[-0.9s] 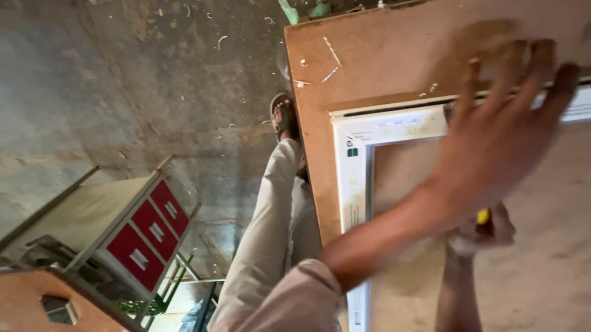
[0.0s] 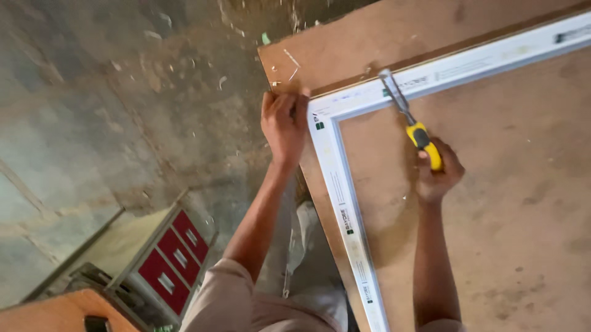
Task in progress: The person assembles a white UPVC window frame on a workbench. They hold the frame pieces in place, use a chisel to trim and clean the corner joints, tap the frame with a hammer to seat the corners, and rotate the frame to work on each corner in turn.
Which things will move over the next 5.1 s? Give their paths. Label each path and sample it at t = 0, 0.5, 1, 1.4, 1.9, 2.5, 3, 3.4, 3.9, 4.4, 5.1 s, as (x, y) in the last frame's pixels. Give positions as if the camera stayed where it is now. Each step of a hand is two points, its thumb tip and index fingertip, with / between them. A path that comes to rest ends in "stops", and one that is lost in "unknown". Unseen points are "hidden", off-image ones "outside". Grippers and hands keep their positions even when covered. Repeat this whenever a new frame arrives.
white UPVC window frame: (480, 203) (480, 203) (480, 203) (480, 203) (480, 203) (480, 203) (540, 212) outside (533, 255) (549, 243) (522, 294)
yellow and black handled chisel: (413, 125) (425, 246) outside outside outside outside outside stops
left hand: (307, 89)/(299, 101) (285, 74)/(288, 72) (278, 258)/(270, 261) (335, 264)/(333, 255) (372, 304)/(377, 286) outside/(375, 323) (402, 325)/(367, 317) outside (310, 266)/(309, 233) (326, 167)/(334, 129) (381, 331)/(402, 328)
right hand: (421, 147)/(431, 136) (428, 247)/(414, 247) outside outside outside outside outside outside outside outside outside

